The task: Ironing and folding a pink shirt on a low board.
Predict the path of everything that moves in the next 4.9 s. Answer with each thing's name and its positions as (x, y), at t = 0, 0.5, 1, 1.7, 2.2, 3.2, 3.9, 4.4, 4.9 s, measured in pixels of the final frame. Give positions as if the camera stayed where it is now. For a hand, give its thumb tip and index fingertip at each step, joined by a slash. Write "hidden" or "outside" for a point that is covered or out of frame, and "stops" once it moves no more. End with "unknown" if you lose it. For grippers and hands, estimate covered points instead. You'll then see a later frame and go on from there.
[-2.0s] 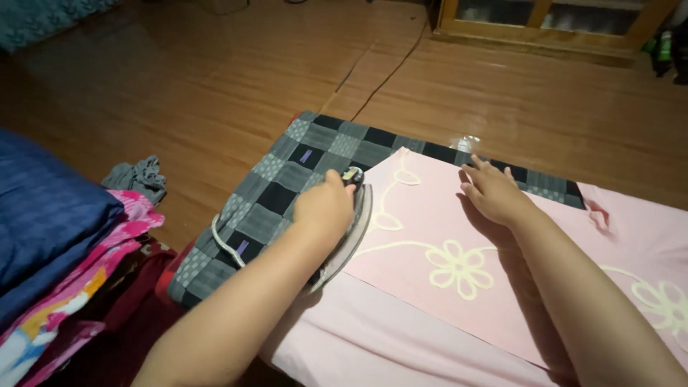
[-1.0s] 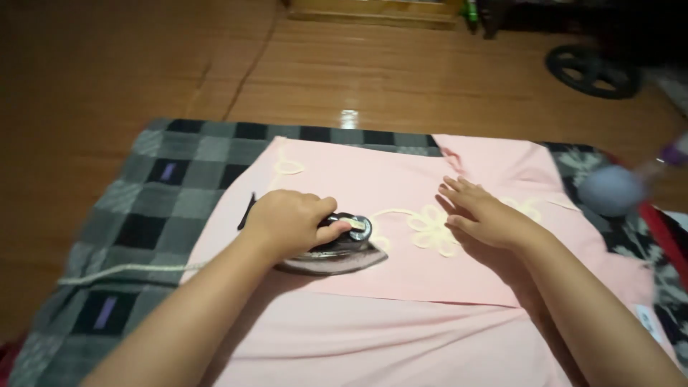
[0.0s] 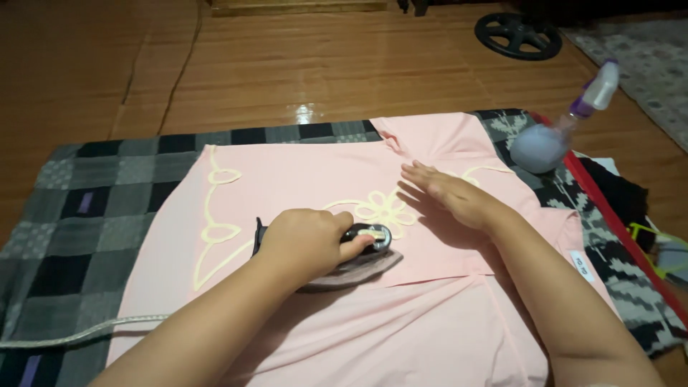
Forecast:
black clothes iron: (328, 258) (115, 323) outside outside stops
pink embroidered shirt: (360, 263) (360, 263) (360, 263) (344, 256) (352, 259) (336, 242) (350, 254) (339, 260) (362, 250)
left hand: (370, 243)/(339, 238) (242, 264)/(215, 258) outside (149, 211)/(143, 216) (189, 206)/(189, 192) (175, 158)/(163, 150) (157, 281)/(119, 279) (156, 337)/(146, 317) (164, 246)/(140, 210)
right hand: (428, 187)/(404, 175) (411, 230)/(389, 184) (413, 237)/(389, 182) (496, 188)/(506, 166) (516, 208)/(501, 171) (463, 129)/(480, 86) (546, 222)/(542, 223) (531, 266)/(542, 248) unknown

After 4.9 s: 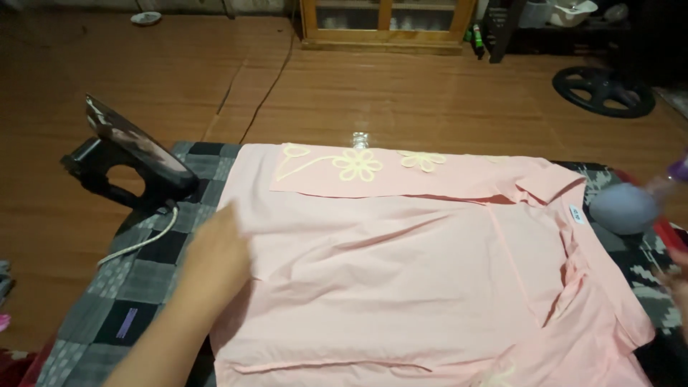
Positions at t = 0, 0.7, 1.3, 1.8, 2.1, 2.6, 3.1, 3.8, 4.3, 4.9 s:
pink embroidered shirt: (419, 269) (401, 257) (415, 254) (405, 231) (404, 234) (398, 236) (410, 236) (404, 244) (411, 242) (406, 225)
left hand: (242, 236)/(228, 202) (267, 144)/(243, 143) (278, 157)/(255, 164) (272, 110)/(264, 107) (281, 126)/(272, 121) (242, 133)/(241, 136) (262, 199)/(242, 173) (269, 302)/(262, 270) (260, 314)/(241, 261) (267, 203)/(262, 183)

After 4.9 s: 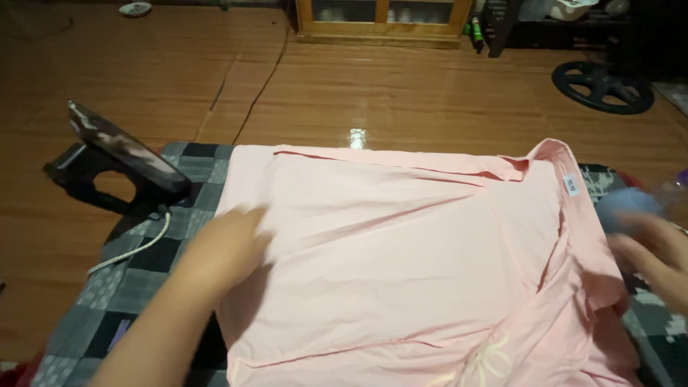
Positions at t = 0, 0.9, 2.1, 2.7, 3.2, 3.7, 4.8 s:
black clothes iron: (116, 164) (116, 164) (116, 164) (116, 164) (116, 164) (116, 164) (299, 195)
pink embroidered shirt: (419, 263) (417, 264) (438, 274) stops
blue spray bottle with purple and white nozzle: (642, 206) (642, 206) (642, 206) (680, 210) (672, 256) (535, 298) hidden
left hand: (268, 235)/(263, 211) (288, 166)/(256, 147) (435, 246)/(447, 218) (457, 354)/(482, 322) (361, 294)/(371, 245) (174, 179)/(140, 163) (320, 163)/(296, 167)
right hand: (614, 244)/(616, 226) (510, 193)/(527, 178) (681, 213)/outside (673, 198)/outside (613, 221)/(602, 164) (448, 245)/(435, 221) unknown

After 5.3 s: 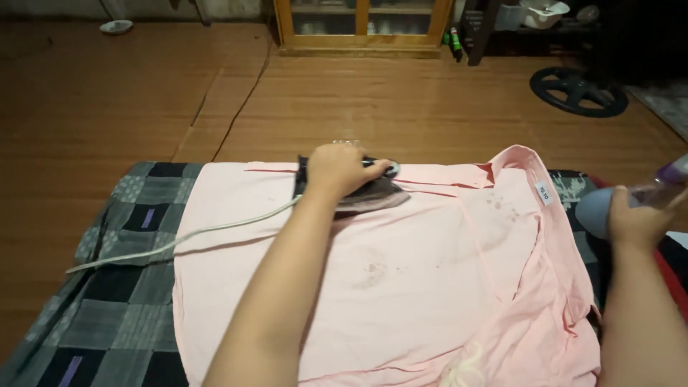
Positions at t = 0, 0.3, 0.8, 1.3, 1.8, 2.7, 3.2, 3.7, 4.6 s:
black clothes iron: (353, 188) (380, 186) (233, 203) (310, 239) (425, 217) (479, 204) (479, 206) (457, 215) (488, 201)
blue spray bottle with purple and white nozzle: (620, 204) (598, 199) (631, 194) stops
left hand: (390, 165)/(362, 164) (420, 164)/(387, 168) (260, 169)/(235, 179) (346, 219)/(308, 226) (484, 200)/(439, 201) (549, 173)/(512, 176) (548, 178)/(513, 182) (518, 192)/(481, 198) (550, 172)/(520, 177)
right hand: (621, 198)/(680, 186) (611, 192)/(645, 188) (555, 216)/(570, 199) (556, 235)/(551, 203) (557, 232)/(552, 194) (559, 210)/(560, 173) (556, 226)/(568, 186) (561, 234)/(551, 216) (552, 235)/(563, 175)

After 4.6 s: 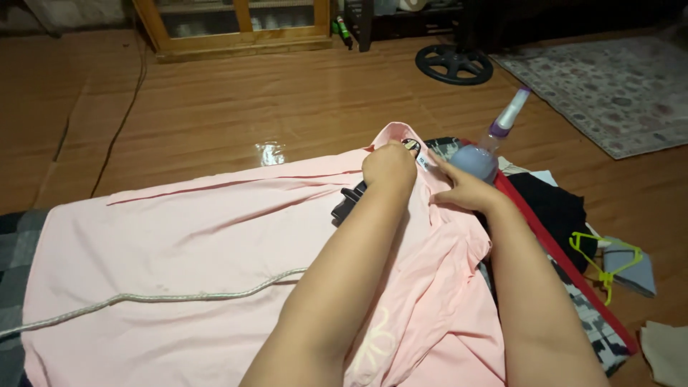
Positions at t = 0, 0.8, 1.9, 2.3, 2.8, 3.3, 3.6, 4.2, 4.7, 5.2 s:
black clothes iron: (376, 185) (346, 250) (297, 229) (328, 264) (338, 270) (304, 306) (305, 307) (282, 320) outside outside
pink embroidered shirt: (279, 274) (290, 277) (295, 296) (282, 299) (286, 300) (291, 306) (294, 306) (294, 294) (280, 298) (280, 298)
left hand: (417, 149)/(396, 157) (391, 236)/(360, 231) (338, 209)/(307, 207) (368, 252)/(338, 248) (378, 261)/(347, 262) (332, 313)/(315, 278) (114, 377)/outside outside outside (193, 375)/(152, 371)
right hand: (431, 203)/(430, 149) (478, 277)/(462, 238) (403, 342)/(374, 298) outside/(391, 361) outside/(381, 369) (413, 350)/(395, 337) (352, 283)/(345, 269) (285, 319)/(258, 288) (186, 322)/(169, 297) (358, 227)/(345, 209)

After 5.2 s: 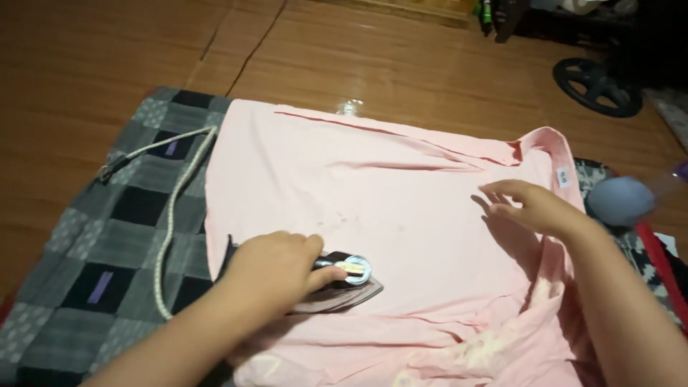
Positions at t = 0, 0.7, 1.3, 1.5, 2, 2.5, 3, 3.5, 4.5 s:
black clothes iron: (306, 279) (395, 288) (295, 200) (390, 199) (352, 193) (281, 160) (344, 145) (291, 153) (391, 155)
left hand: (345, 277)/(307, 261) (449, 295)/(410, 278) (333, 179)/(304, 174) (441, 178)/(406, 177) (395, 170)/(360, 171) (303, 126)/(280, 129) (385, 115)/(354, 115) (324, 116)/(293, 122) (441, 131)/(406, 128)
right hand: (488, 211)/(478, 190) (487, 213)/(477, 190) (525, 202)/(526, 183) (545, 199)/(538, 181) (561, 210)/(563, 183) (574, 211)/(578, 186) (558, 195)/(564, 171) (473, 176)/(470, 175) (489, 183)/(481, 169)

